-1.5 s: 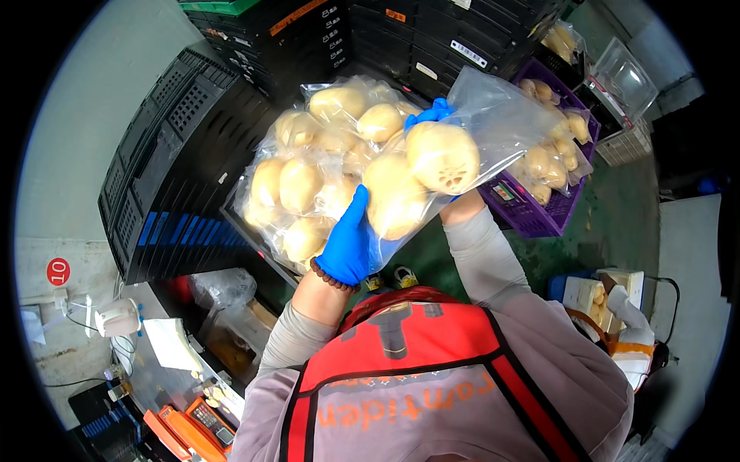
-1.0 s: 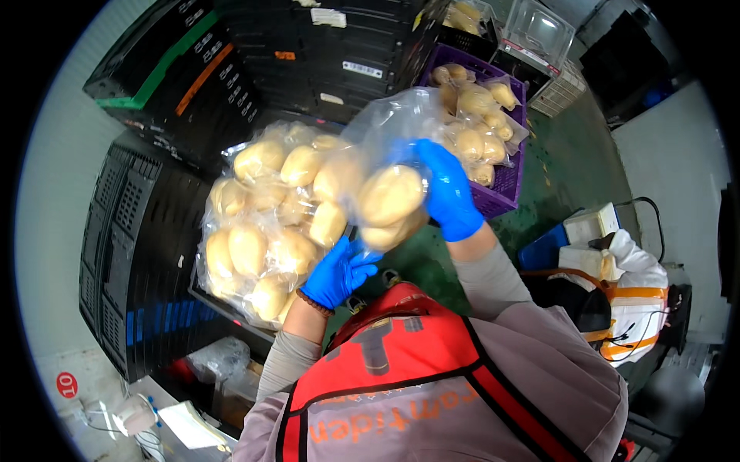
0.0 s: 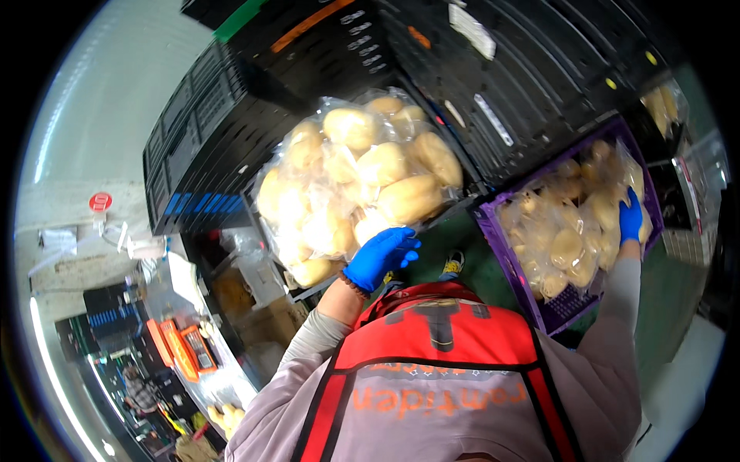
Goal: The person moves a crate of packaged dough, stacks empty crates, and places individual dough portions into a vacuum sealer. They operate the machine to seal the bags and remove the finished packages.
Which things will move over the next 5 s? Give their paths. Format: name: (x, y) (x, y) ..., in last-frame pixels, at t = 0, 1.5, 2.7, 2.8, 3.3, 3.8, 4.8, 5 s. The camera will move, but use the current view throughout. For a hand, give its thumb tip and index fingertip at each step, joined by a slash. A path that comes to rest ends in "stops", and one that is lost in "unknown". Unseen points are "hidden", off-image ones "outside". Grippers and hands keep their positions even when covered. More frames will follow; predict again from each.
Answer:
black crate of bagged dough: (349, 188) (354, 196) (355, 212) (354, 217) (339, 246) (344, 278) (423, 363) (429, 380)
left hand: (398, 232)/(410, 230) (279, 228)/(284, 231) (279, 261)/(287, 261) (280, 268)/(288, 268) (266, 293)/(274, 292) (260, 290)/(267, 287) (393, 297)/(395, 292) (430, 315)/(429, 314)
right hand: (626, 203)/(632, 190) (456, 138)/(462, 127) (426, 132)/(433, 133) (420, 136)/(428, 135) (415, 187)/(420, 182) (451, 287)/(454, 283) (431, 440)/(434, 437) (417, 451)/(419, 447)

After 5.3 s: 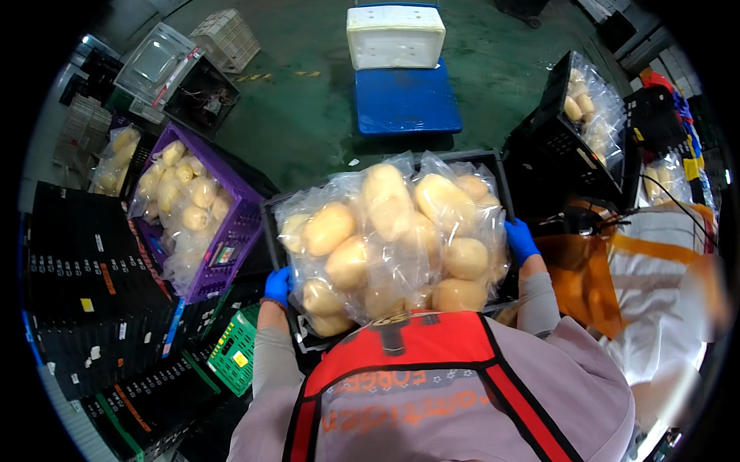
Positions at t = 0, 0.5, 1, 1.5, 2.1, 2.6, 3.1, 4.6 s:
black crate of bagged dough: (388, 245) (411, 169) (337, 86) (272, 54) (249, 28) outside outside (213, 8)
left hand: (288, 268)/(290, 271) (306, 170)/(306, 175) (249, 109)/(252, 114) (206, 93)/(211, 97) (198, 60)/(200, 62) (216, 21)/(218, 23) (223, 5)/(225, 8) (224, 12)/(225, 13)
right hand: (501, 219)/(498, 220) (519, 178)/(514, 179) (450, 79)/(449, 83) (356, 19)/(357, 24) outside outside outside (202, 2)/(203, 4)

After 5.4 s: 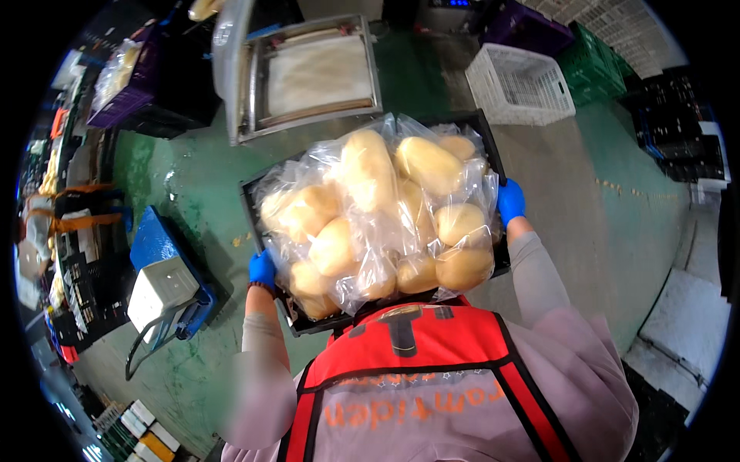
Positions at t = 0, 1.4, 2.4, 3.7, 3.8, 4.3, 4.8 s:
black crate of bagged dough: (376, 222) (428, 207) (435, 180) (438, 187) stops
white slotted crate: (520, 84) (520, 84) (515, 90) (512, 120) (510, 125) (508, 146) (510, 195)
left hand: (267, 249)/(271, 250) (481, 191)/(461, 175) (474, 131)/(467, 115) (521, 108)/(509, 93) (528, 111)/(513, 97) (526, 162)/(514, 165) (561, 215)/(559, 220)
right hand: (498, 180)/(499, 184) (570, 344)/(568, 345) (510, 111)/(511, 111) (574, 139)/(571, 143) (573, 145)/(569, 149) (581, 150)/(577, 149) (570, 155)/(563, 151)

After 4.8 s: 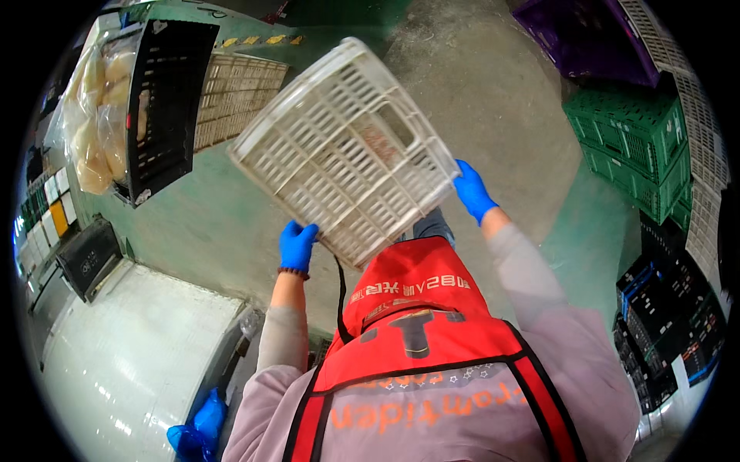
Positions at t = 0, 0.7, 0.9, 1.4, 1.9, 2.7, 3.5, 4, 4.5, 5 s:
white slotted crate: (345, 152) (310, 139) (318, 114) stops
left hand: (316, 221)/(312, 225) (353, 115)/(352, 114) (384, 166)/(382, 163) (311, 127)/(314, 122) unknown
right hand: (456, 173)/(452, 160) (492, 289)/(495, 283) (477, 319)/(479, 317) (518, 289)/(517, 290) (676, 240)/(677, 233) unknown

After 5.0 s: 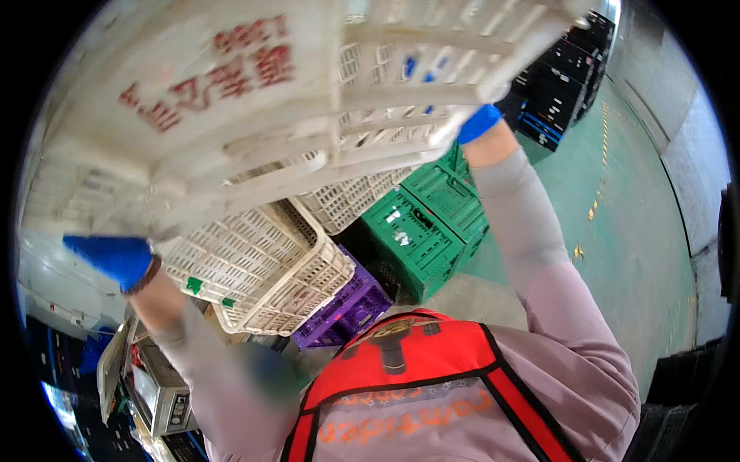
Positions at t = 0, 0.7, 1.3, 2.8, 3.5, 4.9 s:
white slotted crate with red tag: (277, 98) (583, 218) (542, 328) (556, 292) (570, 284) (569, 173)
white slotted crate with green tape: (231, 254) (231, 254) (211, 223) (181, 298) (445, 202) (470, 67)
left hand: (70, 235)/(80, 195) (251, 179)/(247, 168) (128, 265)/(142, 268) unknown
right hand: (444, 37)/(423, 28) (617, 221)/(613, 216) (598, 343)/(596, 345) (603, 283)/(599, 282) (607, 293)/(604, 290) (589, 174)/(588, 175)

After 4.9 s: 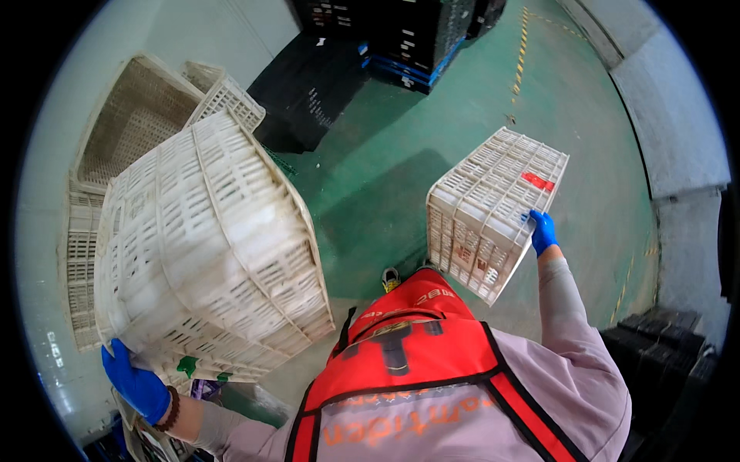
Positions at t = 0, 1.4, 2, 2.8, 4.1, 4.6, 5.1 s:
white slotted crate with red tag: (495, 210) (343, 147) stops
white slotted crate with green tape: (214, 248) (281, 226) (360, 118) (421, 103) (395, 119) stops
pair of nested white crates: (162, 121) (162, 121) (162, 121) (162, 121) (111, 128) (161, 56) (247, 8)
left hand: (114, 345)/(114, 330) (202, 290)/(190, 282) (271, 83)/(254, 94) (345, 61)/(325, 58) (160, 224)/(163, 228) (193, 174)/(190, 168) (258, 85)/(256, 87)
right hand: (532, 211)/(530, 209) (345, 86)/(336, 86) (468, 77)/(446, 70) (444, 129)/(449, 129) (238, 72)/(241, 66) (301, 24)/(303, 18) outside

